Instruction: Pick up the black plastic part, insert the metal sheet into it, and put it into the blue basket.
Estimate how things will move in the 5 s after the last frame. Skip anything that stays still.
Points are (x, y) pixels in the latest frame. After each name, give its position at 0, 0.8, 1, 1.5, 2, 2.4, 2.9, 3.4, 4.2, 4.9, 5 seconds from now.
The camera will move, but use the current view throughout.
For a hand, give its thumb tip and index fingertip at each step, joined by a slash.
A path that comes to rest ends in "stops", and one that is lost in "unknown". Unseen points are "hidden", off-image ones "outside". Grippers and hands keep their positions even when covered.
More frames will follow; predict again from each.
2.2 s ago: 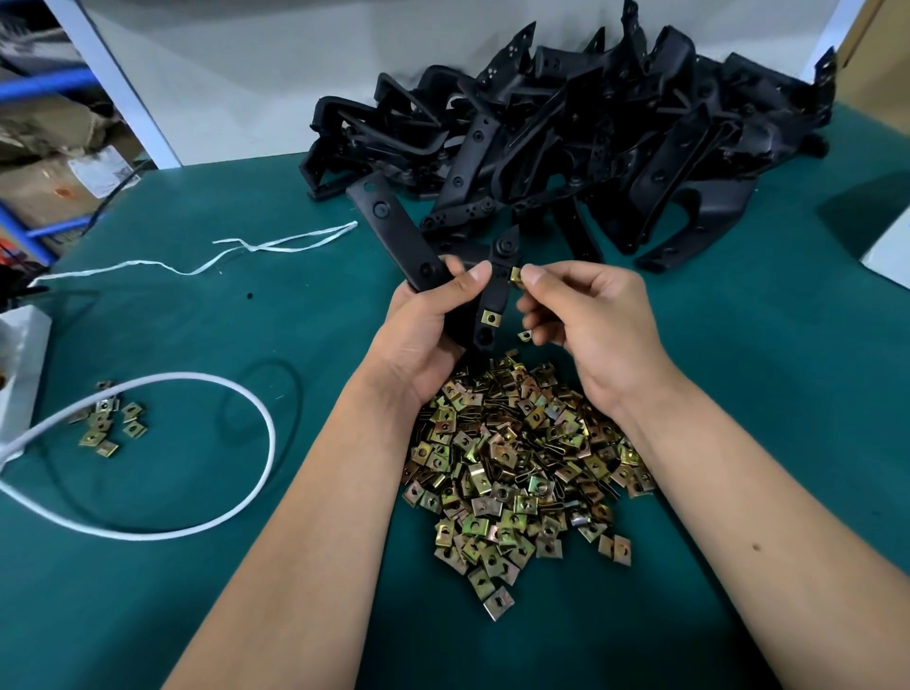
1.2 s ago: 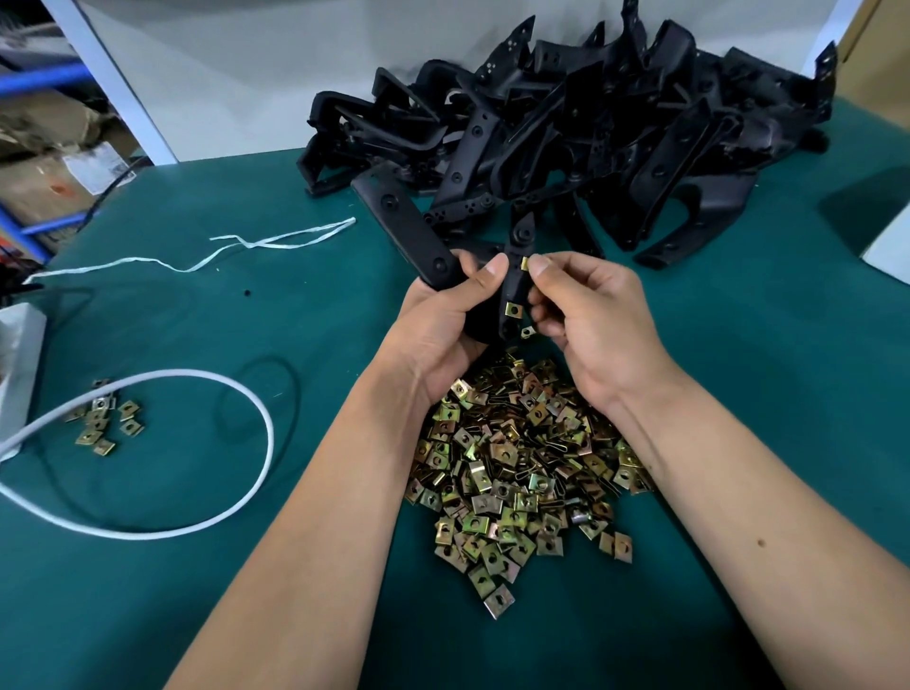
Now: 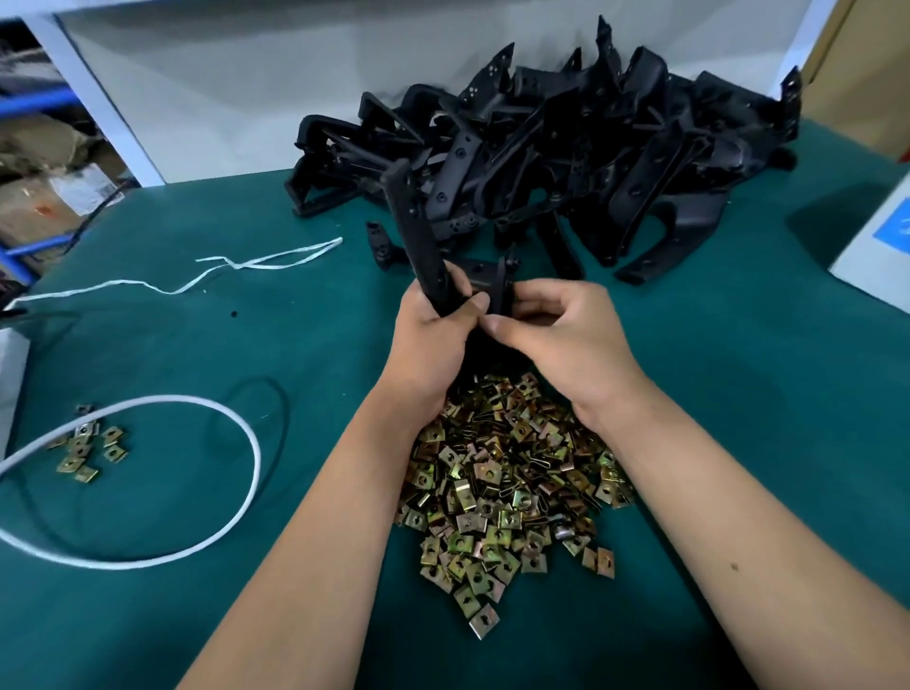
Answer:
black plastic bracket: (444, 285) outside outside outside hidden hidden hidden hidden hidden hidden hidden
black plastic bracket: (395, 253) (395, 253) (395, 253) (395, 253) (395, 253) (395, 253) (395, 253) (450, 254) (401, 270) (432, 275) (429, 276)
brass metal clip: hidden hidden hidden hidden hidden hidden hidden hidden (560, 375) (510, 293) (512, 292)
left hand: (479, 306)/(467, 299) outside outside outside outside (748, 311)/(774, 295) (390, 291)/(385, 289) (354, 245)/(400, 264) (466, 305)/(456, 276) (468, 293)/(478, 279) (466, 292)/(475, 277)
right hand: (480, 319)/(492, 302) outside outside outside outside (758, 344)/(768, 351) (453, 288)/(460, 236) (500, 212)/(505, 187) (565, 379)/(557, 370) (508, 303)/(507, 284) (510, 302)/(507, 285)

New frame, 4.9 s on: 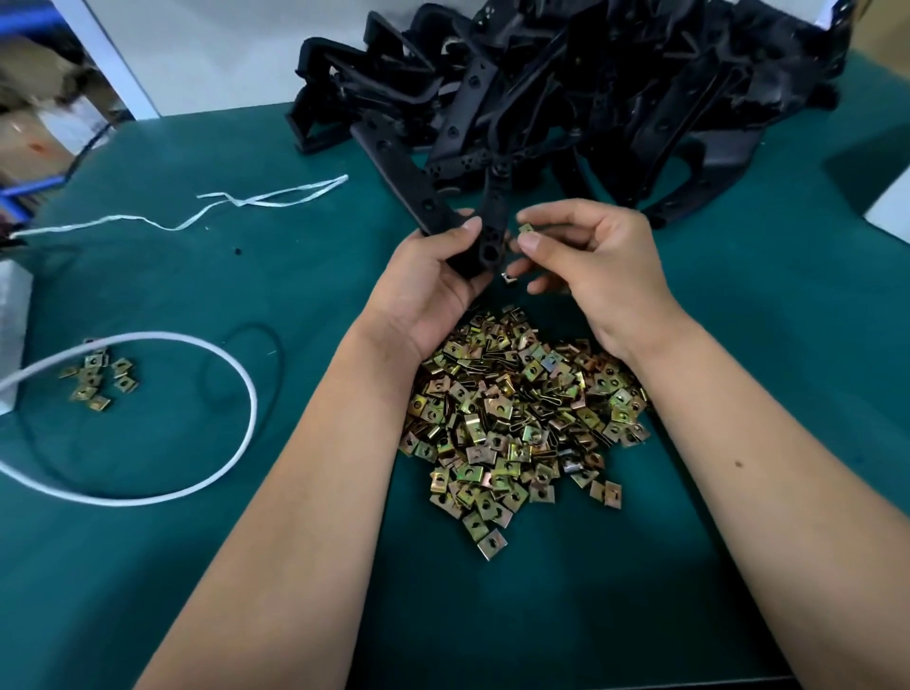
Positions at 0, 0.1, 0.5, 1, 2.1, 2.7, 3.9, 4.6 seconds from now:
brass metal clip: (525, 230) (527, 230) (524, 229) (514, 233) (512, 237) (499, 235) (495, 262) (498, 260)
right hand: (522, 241)/(521, 221) (524, 240)/(522, 222) (521, 235)/(518, 213) (520, 239)/(517, 227) (516, 247)/(520, 226) (517, 232)/(522, 209) (532, 219)/(551, 184) (527, 232)/(549, 210)

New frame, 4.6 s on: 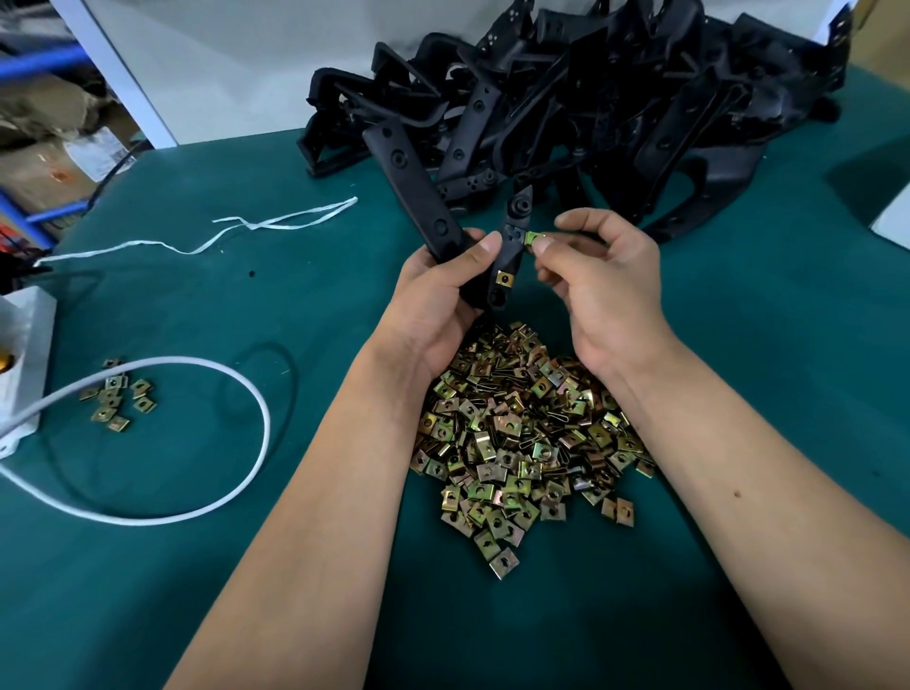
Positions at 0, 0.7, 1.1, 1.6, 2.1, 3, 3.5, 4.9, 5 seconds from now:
black plastic bracket: (452, 238) (451, 237) (456, 240) (529, 204) outside outside hidden hidden hidden
black plastic bracket: (466, 138) (466, 138) (466, 138) (466, 138) hidden hidden hidden (439, 250) (427, 252)
left hand: (499, 245)/(490, 241) (500, 249)/(491, 242) (504, 257)/(490, 247) (566, 231)/(544, 206) outside outside outside (422, 215)/(466, 226) (455, 249)/(454, 223)
right hand: (533, 250)/(554, 229) (526, 248)/(528, 236) (525, 256)/(525, 261) (571, 208)/(571, 230) outside outside outside (511, 243)/(450, 206) (500, 256)/(466, 163)

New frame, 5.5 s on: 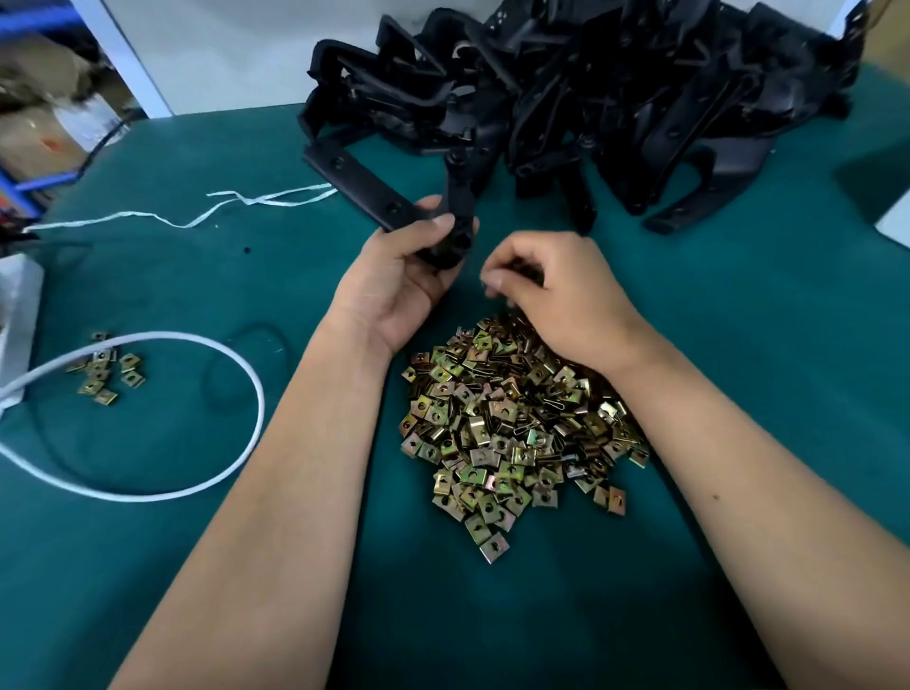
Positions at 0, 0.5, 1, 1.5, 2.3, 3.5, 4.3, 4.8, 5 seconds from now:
black plastic bracket: (405, 216) (436, 221) (431, 222) (437, 222) (442, 219) (389, 215) (427, 221) (443, 225) (446, 224)
brass metal clip: hidden (514, 226) (507, 238) (508, 245) (507, 236) (452, 238) (487, 253) (504, 265) (506, 265)
brass metal clip: hidden hidden hidden hidden hidden (480, 332) (524, 227) (527, 219) (528, 218)
left hand: (452, 225)/(444, 202) (479, 235)/(479, 211) (473, 233)/(475, 214) (482, 241)/(485, 222) (494, 238)/(488, 200) (442, 224)/(426, 204) (473, 219)/(474, 215) (495, 230)/(498, 226) (499, 234)/(500, 229)
right hand: (489, 275)/(483, 282) (525, 230)/(508, 228) (515, 248)/(505, 234) (513, 246)/(510, 237) (515, 235)/(520, 229) (478, 328)/(486, 326) (525, 238)/(522, 222) (526, 229)/(530, 218) (527, 229)/(531, 217)

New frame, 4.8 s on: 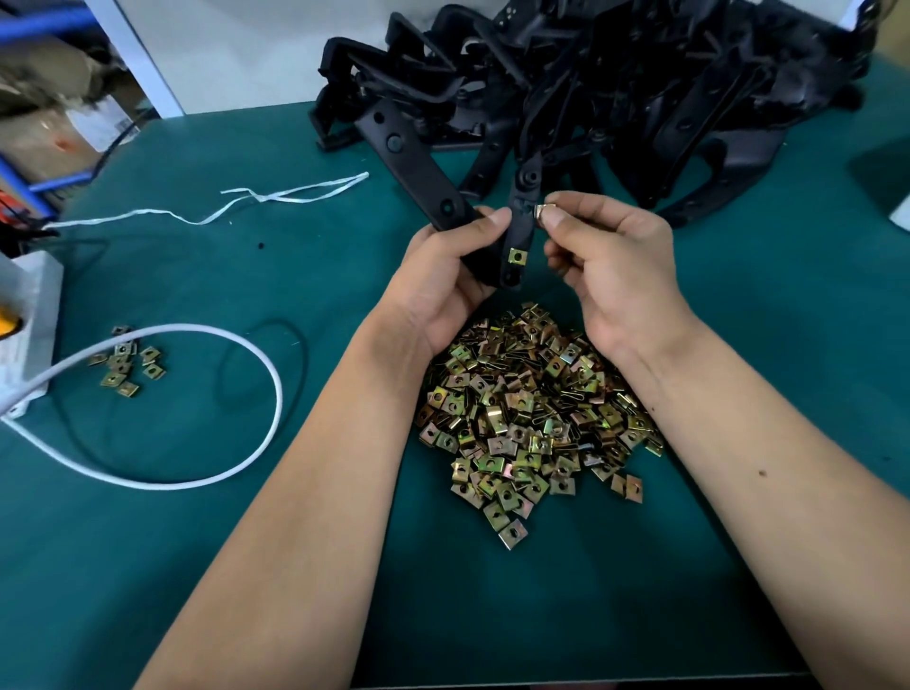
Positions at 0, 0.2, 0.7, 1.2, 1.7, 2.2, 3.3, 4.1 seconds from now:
black plastic bracket: (458, 218) (460, 217) (462, 220) (463, 222) (470, 225) (506, 209) outside hidden
left hand: (509, 223)/(512, 219) (512, 226)/(514, 222) (513, 230)/(513, 230) (513, 232)/(512, 229) (521, 238)/(520, 237) (535, 228)/(527, 223) outside outside
right hand: (540, 222)/(544, 211) (540, 222)/(545, 210) (539, 229)/(544, 215) (545, 230)/(548, 205) (541, 232)/(553, 214) (554, 197)/(586, 189) outside outside

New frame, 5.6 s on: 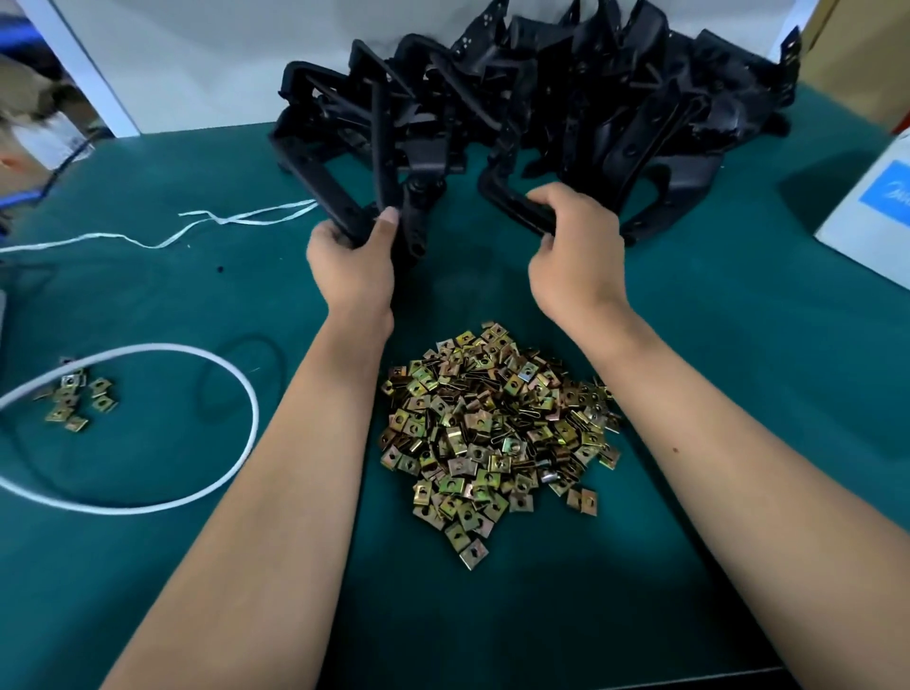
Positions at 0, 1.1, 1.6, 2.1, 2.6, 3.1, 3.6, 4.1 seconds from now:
black plastic bracket: (338, 203) (300, 189) (413, 264) (440, 266) (432, 266) (445, 263) stops
black plastic bracket: (509, 192) (510, 133) stops
brass metal clip: hidden (467, 344) (484, 264) (473, 262) (473, 267) (476, 269) stops
left hand: (388, 212)/(376, 231) (344, 200)/(321, 181) (403, 293)/(417, 242) (435, 281)/(418, 229) (419, 263)/(430, 228) (461, 289)/(452, 214) (509, 296)/(454, 199) (511, 290)/(448, 199)
right hand: (560, 242)/(535, 190) (461, 340)/(466, 337) (490, 264)/(474, 259) (477, 260)/(475, 252) (478, 265)/(477, 259) (480, 264)/(477, 252) (491, 256)/(489, 245) (487, 260)/(482, 247)

